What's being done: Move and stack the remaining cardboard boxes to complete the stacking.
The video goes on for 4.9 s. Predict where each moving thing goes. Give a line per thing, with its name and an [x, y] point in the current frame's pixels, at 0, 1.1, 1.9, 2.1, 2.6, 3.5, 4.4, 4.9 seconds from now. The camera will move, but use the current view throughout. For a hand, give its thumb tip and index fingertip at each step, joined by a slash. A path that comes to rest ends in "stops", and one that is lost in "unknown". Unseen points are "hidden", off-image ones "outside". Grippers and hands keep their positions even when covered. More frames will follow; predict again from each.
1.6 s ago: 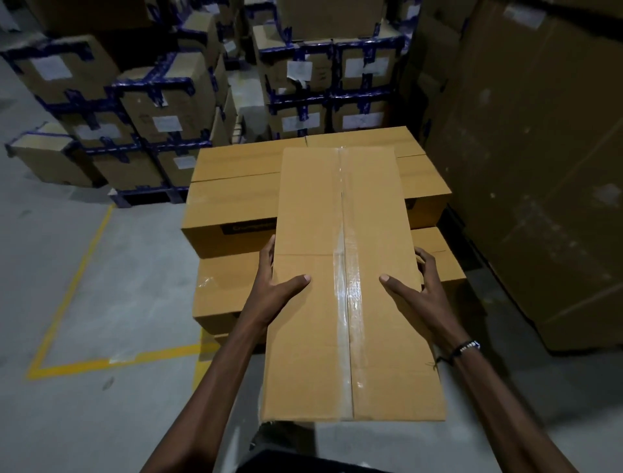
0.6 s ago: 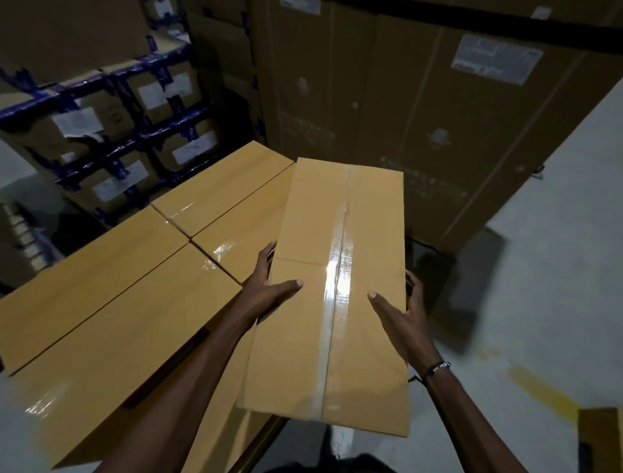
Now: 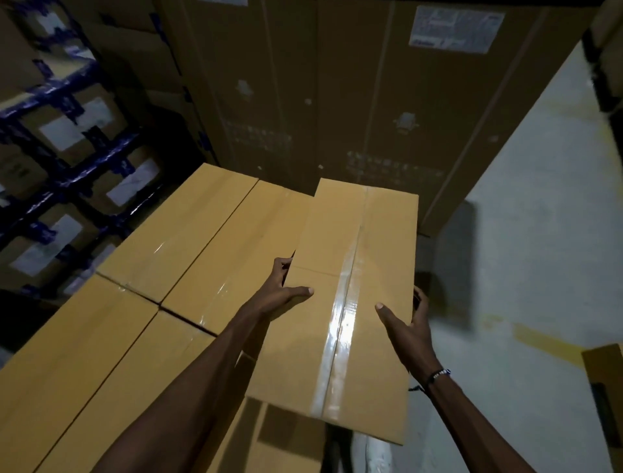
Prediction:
long taped brown cardboard box: [346, 297] [331, 320] [330, 310] [330, 310] [333, 303] [335, 291] [325, 264] [325, 264]
left hand: [312, 291]/[295, 266] [289, 308]/[282, 280] [253, 389]/[262, 325] [244, 393]/[261, 324] [248, 377]/[258, 318] [257, 357]/[260, 316] [429, 367]/[403, 354] outside
right hand: [379, 306]/[411, 284] [338, 332]/[369, 315] [315, 391]/[352, 347] [314, 392]/[353, 349] [318, 376]/[356, 337] [326, 358]/[361, 321] [500, 425]/[531, 410] outside

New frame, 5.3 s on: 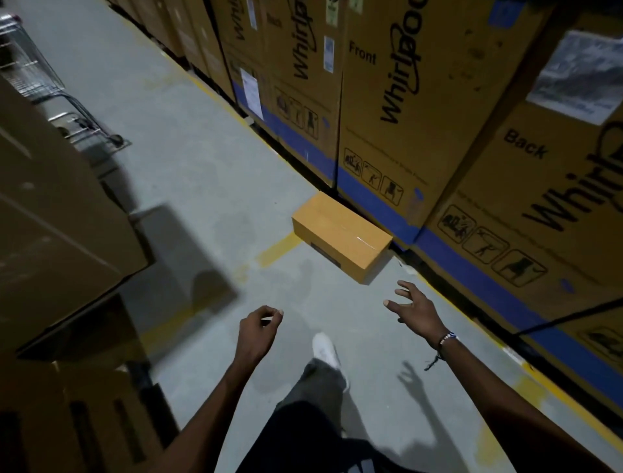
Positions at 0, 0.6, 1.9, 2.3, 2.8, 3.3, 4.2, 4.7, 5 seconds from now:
long taped brown cardboard box: [341, 234] [341, 234] [333, 247] [326, 252] [287, 238] [241, 239] [310, 468] outside outside
left hand: [281, 311]/[281, 321] [311, 233]/[312, 237] [338, 237]/[329, 251] [325, 233]/[315, 244] [282, 212]/[266, 222] [259, 211]/[226, 230] [491, 456]/outside outside unknown
right hand: [386, 303]/[396, 284] [376, 213]/[382, 203] [357, 225]/[358, 220] [345, 217]/[345, 211] [307, 182]/[304, 175] [280, 164]/[268, 152] [375, 363]/[315, 376] outside outside

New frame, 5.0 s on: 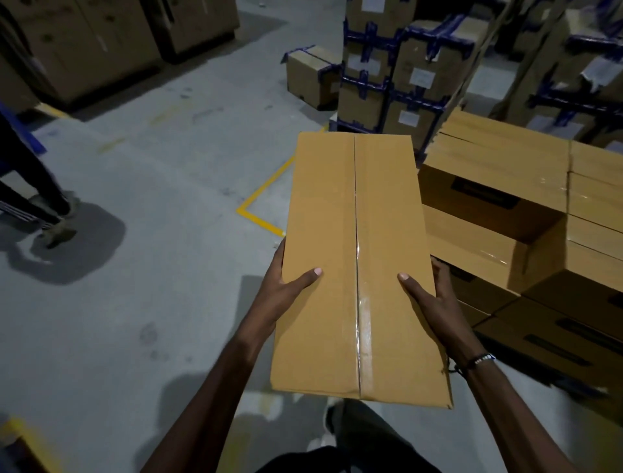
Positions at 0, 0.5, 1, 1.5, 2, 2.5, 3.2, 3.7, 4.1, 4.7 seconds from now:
long taped brown cardboard box: [357, 263] [364, 176] [397, 154] [431, 170] [444, 200] [457, 200] [464, 207] [462, 210] [463, 215] [464, 220]
left hand: [321, 267]/[298, 234] [337, 166]/[310, 139] [375, 130]/[361, 104] [407, 121]/[419, 96] [431, 139]/[461, 125] [452, 146]/[480, 139] [459, 157]/[486, 162] [461, 166]/[488, 176] [456, 175]/[483, 180] [455, 182]/[479, 184]
right hand: [406, 277]/[427, 254] [398, 179]/[424, 157] [427, 145]/[455, 137] [435, 140]/[474, 150] [432, 170]/[463, 185] [453, 171]/[479, 198] [457, 182]/[473, 207] [455, 191]/[468, 211] [450, 202]/[466, 221] [448, 208]/[464, 228]

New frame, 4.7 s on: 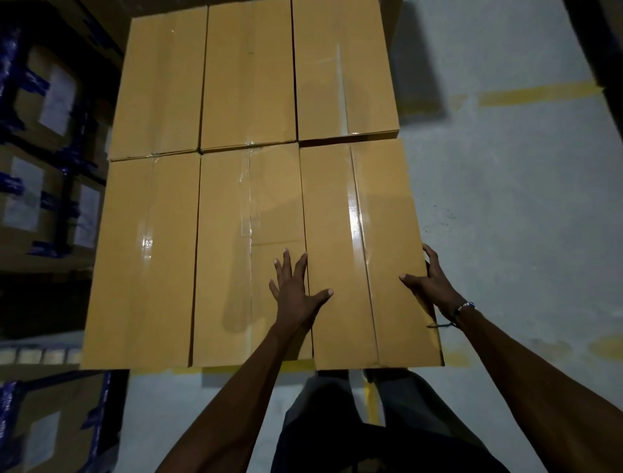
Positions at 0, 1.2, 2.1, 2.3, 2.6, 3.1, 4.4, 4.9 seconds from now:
long taped brown cardboard box: [363, 252] [362, 242] [361, 235] stops
left hand: [333, 290]/[303, 254] [321, 374]/[315, 316] [317, 365]/[315, 319] [321, 362]/[318, 320] [339, 356]/[325, 313] [393, 352]/[357, 322] [571, 454]/[501, 446] [586, 391]/[529, 409]
right hand: [401, 279]/[419, 246] [409, 355]/[433, 325] [423, 343]/[444, 313] [437, 338]/[453, 312] [451, 330]/[460, 308] [478, 304]/[475, 279] [610, 337]/[581, 298] [605, 286]/[569, 258]

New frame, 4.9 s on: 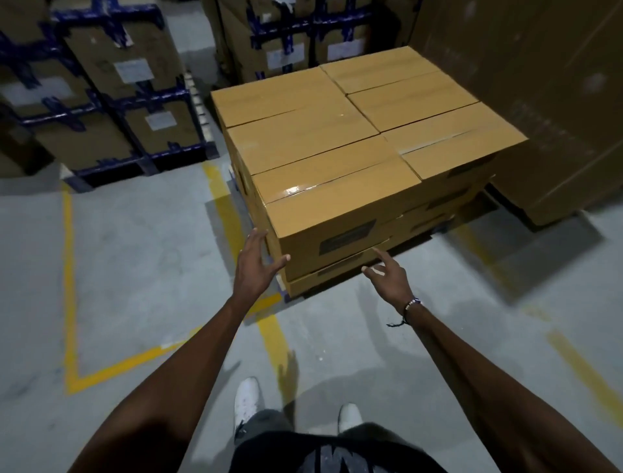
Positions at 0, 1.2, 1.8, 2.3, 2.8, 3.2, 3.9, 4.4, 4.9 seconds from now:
left hand: [288, 255]/[266, 232] [296, 292]/[280, 277] [300, 283]/[281, 266] [297, 279]/[285, 266] [296, 278]/[282, 265] stops
right hand: [363, 269]/[372, 250] [319, 288]/[328, 270] [312, 281]/[335, 266] [307, 280]/[335, 265] [306, 279]/[334, 264] [306, 278]/[333, 263] [303, 276]/[331, 261] stops

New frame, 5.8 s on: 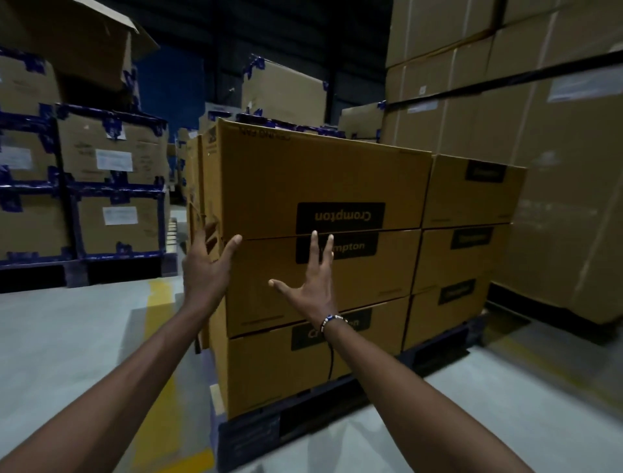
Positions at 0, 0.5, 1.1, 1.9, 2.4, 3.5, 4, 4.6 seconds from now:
left hand: [237, 239]/[215, 224] [233, 234]/[217, 223] [241, 250]/[222, 225] [248, 253]/[220, 225] [249, 252]/[222, 224] [241, 109]/[209, 91] outside outside/[134, 15]
right hand: [271, 281]/[317, 231] [267, 278]/[304, 225] [274, 281]/[309, 228] [272, 284]/[304, 227] [270, 282]/[300, 226] [279, 121]/[287, 103] [273, 27]/[282, 33] outside/[243, 5]

